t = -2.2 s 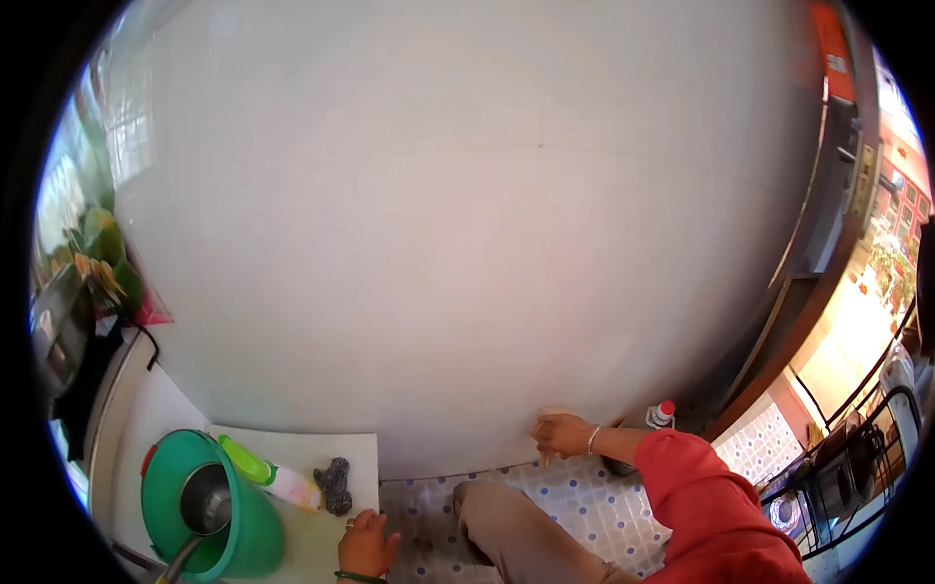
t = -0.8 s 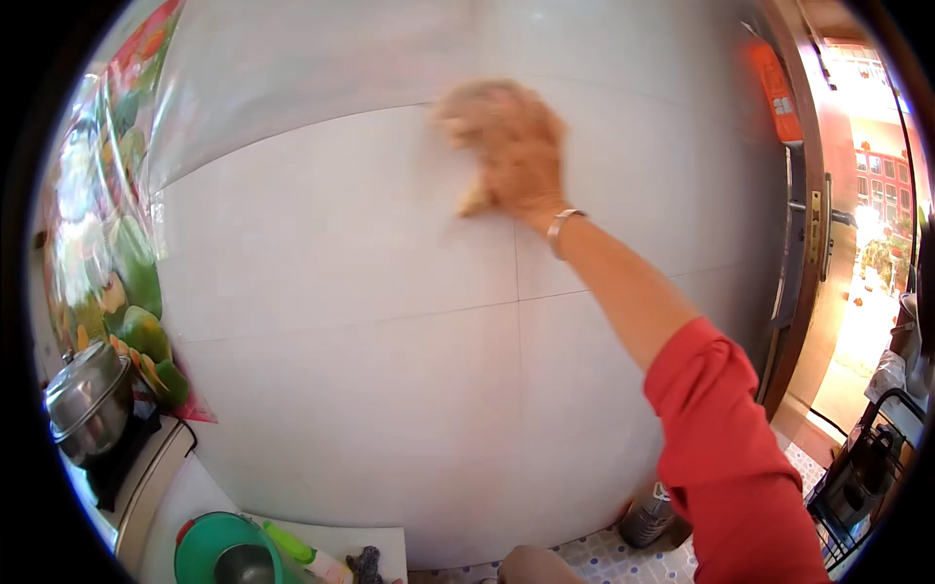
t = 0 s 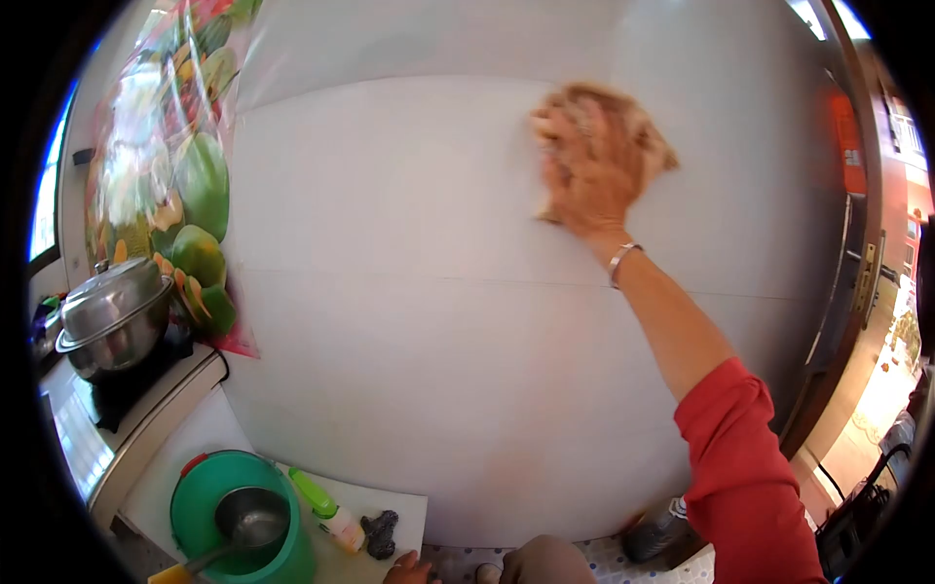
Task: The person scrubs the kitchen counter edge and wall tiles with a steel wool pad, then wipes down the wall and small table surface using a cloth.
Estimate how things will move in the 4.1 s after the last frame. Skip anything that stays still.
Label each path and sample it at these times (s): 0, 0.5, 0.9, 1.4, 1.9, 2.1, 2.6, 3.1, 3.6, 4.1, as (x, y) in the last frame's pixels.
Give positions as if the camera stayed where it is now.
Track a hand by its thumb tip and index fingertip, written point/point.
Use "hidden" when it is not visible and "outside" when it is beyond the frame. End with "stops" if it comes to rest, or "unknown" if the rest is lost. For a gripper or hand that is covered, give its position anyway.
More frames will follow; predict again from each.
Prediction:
beige cloth: (602, 142) (508, 399) (648, 400) (749, 390) (585, 513) (542, 510) (715, 328) (605, 354) (569, 513) (693, 307)
right hand: (554, 158)/(561, 118) (516, 422)/(496, 420) unknown

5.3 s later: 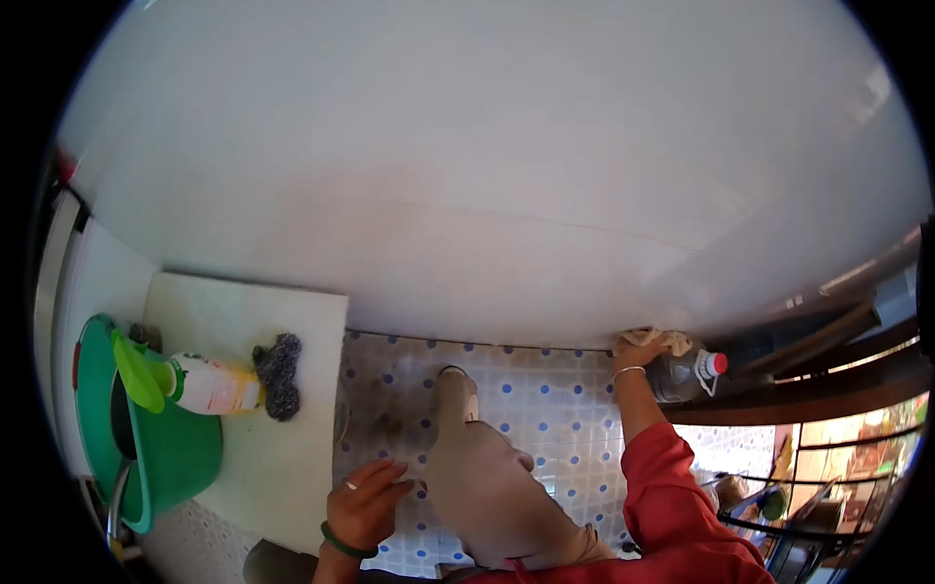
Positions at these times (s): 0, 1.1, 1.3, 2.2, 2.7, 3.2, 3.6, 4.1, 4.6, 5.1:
beige cloth: (653, 343) (401, 350) (399, 370) (234, 524) (236, 559) hidden hidden hidden (63, 276) (68, 240)
left hand: (387, 495)/(405, 488) (349, 506)/(356, 497) (345, 513)/(351, 504) (234, 544)/(238, 493) (228, 561)/(230, 542) unknown
right hand: (659, 333)/(647, 326) (388, 327)/(372, 336) (385, 341)/(368, 343) (225, 532)/(231, 512) (224, 538)/(237, 526) (241, 536)/(244, 521) (246, 534)/(247, 518) (261, 542)/(261, 524) (292, 558)/(295, 549) (269, 545)/(276, 536)

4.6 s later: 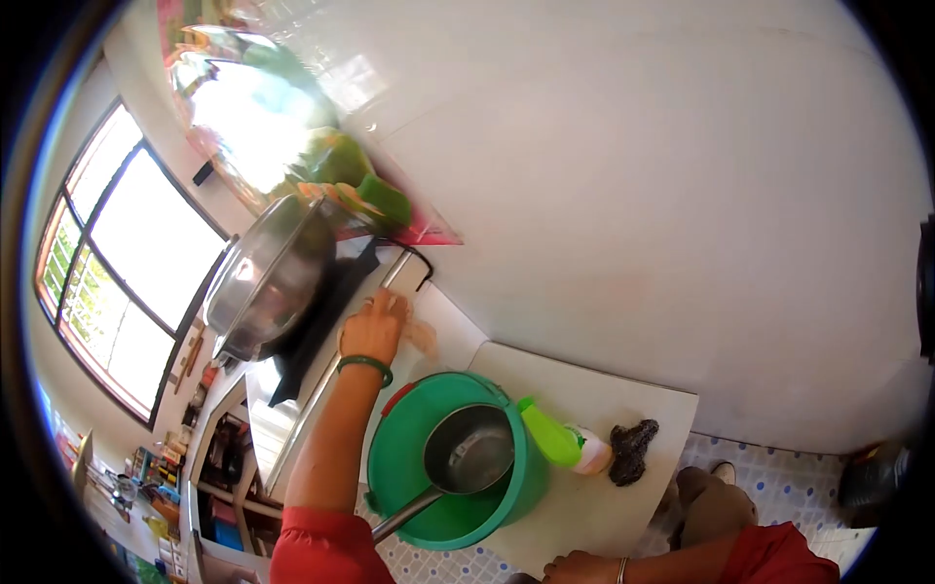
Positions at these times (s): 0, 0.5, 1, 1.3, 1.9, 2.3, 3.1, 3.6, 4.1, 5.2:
beige cloth: (409, 327) (423, 300) (339, 427) (313, 483) (419, 539) (449, 538) (448, 539) (441, 543) (430, 547) (431, 544)
spray bottle with green trigger: (567, 439) (567, 439) (567, 439) (567, 439) (567, 439) (567, 439) (564, 447) (680, 550) (672, 540) (676, 556)
left hand: (394, 317)/(396, 307) (403, 296)/(409, 283) (319, 431)/(327, 410) (296, 488)/(298, 467) (396, 531)/(399, 520) (417, 522)/(433, 513) (419, 531)/(433, 516) (420, 538)/(425, 521) (410, 543)/(419, 528) (410, 540)/(422, 523)
right hand: outside (552, 578)/(560, 573) (566, 580)/(575, 567) (574, 574)/(585, 560) (595, 506)/(613, 504) (598, 466)/(597, 433) (548, 460)/(551, 429) (674, 559)/(681, 526) (664, 543)/(674, 528) (624, 535)/(627, 524)

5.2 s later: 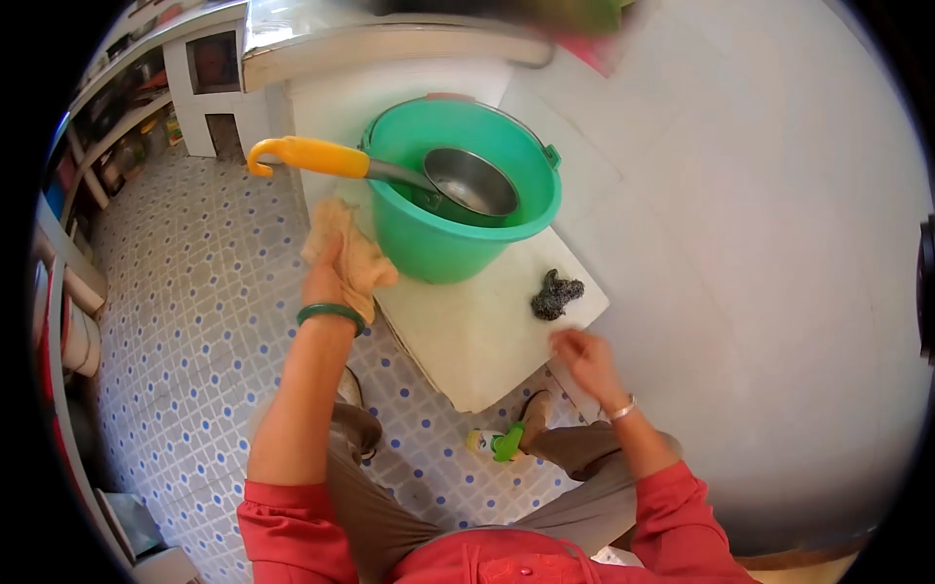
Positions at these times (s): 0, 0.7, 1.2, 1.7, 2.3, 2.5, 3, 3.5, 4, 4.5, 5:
beige cloth: (351, 253) (362, 252) (368, 262) (431, 320) (543, 298) (573, 259) (509, 340) (552, 304) (579, 278) (482, 188) (495, 180)
steel wool pad: (555, 293) (459, 383) (526, 424) (526, 409) (546, 374) (551, 368) (538, 365) (537, 371) (536, 370) stops
left hand: (340, 230)/(355, 225) (349, 225)/(363, 219) (356, 238)/(375, 230) (425, 319)/(426, 302) (543, 316)/(556, 289) (574, 279)/(584, 258) (500, 370)/(527, 354) (545, 329)/(563, 312) (574, 296)/(586, 281) (489, 195)/(474, 183) (514, 182)/(506, 174)
right hand: (552, 351)/(552, 345) (460, 388)/(446, 362) (528, 419)/(524, 407) (535, 395)/(526, 393) (564, 351)/(551, 361) (567, 348)/(554, 358) (556, 348)/(546, 359) (555, 354)/(544, 362) (552, 347)/(539, 354) (553, 347)/(540, 352) (545, 345)/(532, 350)

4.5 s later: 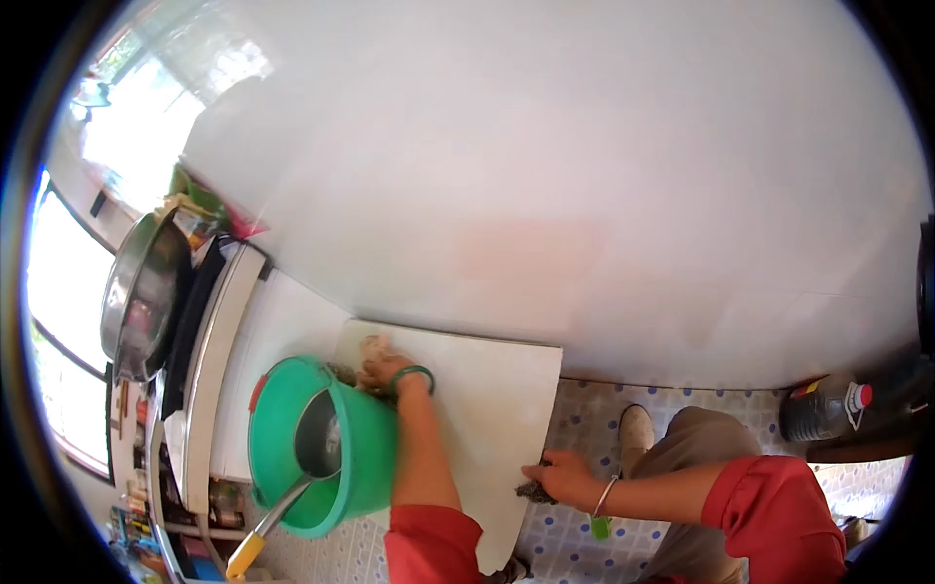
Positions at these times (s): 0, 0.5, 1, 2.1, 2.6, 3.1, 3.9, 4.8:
beige cloth: (375, 361) (375, 342) (495, 384) (380, 521) (431, 569) (357, 515) (438, 482) (370, 478)
green bucket with ladle: (318, 444) (318, 444) (318, 444) (318, 444) (318, 444) (318, 444) (389, 380) (395, 373)
left hand: (384, 359)/(368, 362) (388, 325)/(379, 323) (515, 396)/(511, 373) (395, 529)/(391, 521) (425, 565)/(426, 558) (338, 485)/(334, 476) (416, 467)/(400, 451) (390, 488)/(364, 466)

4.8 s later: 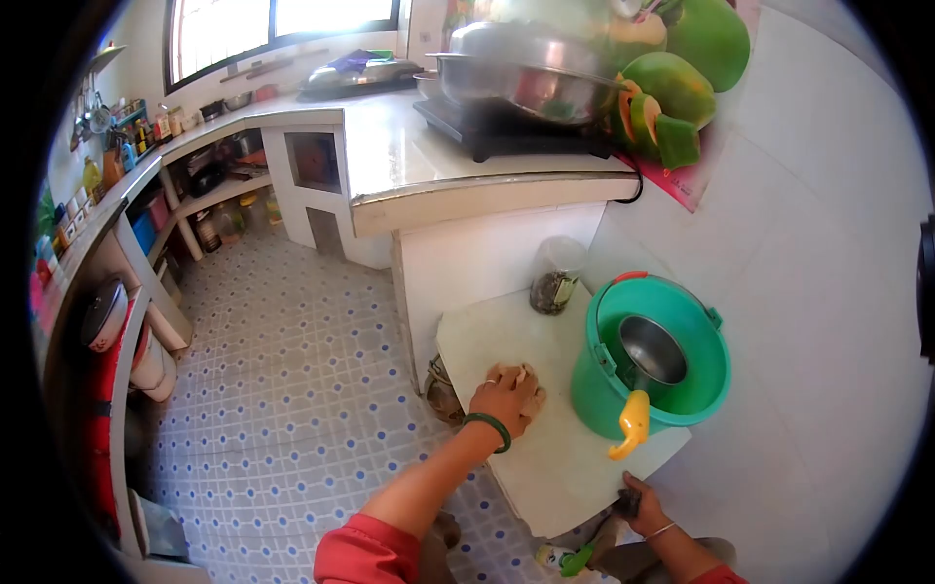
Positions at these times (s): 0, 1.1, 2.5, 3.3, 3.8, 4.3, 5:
beige cloth: (519, 390) (521, 372) (527, 311) (442, 325) (558, 420) (536, 337) (527, 255)
clear jar with dark contents: (555, 276) (555, 276) (593, 312) (593, 312) (593, 312) (593, 312) hidden
left hand: (525, 411)/(533, 378) (555, 308)/(530, 270) (525, 325)/(528, 297) (431, 340)/(439, 315) (544, 429)/(575, 418) (520, 352)/(539, 333) (508, 269)/(529, 254)

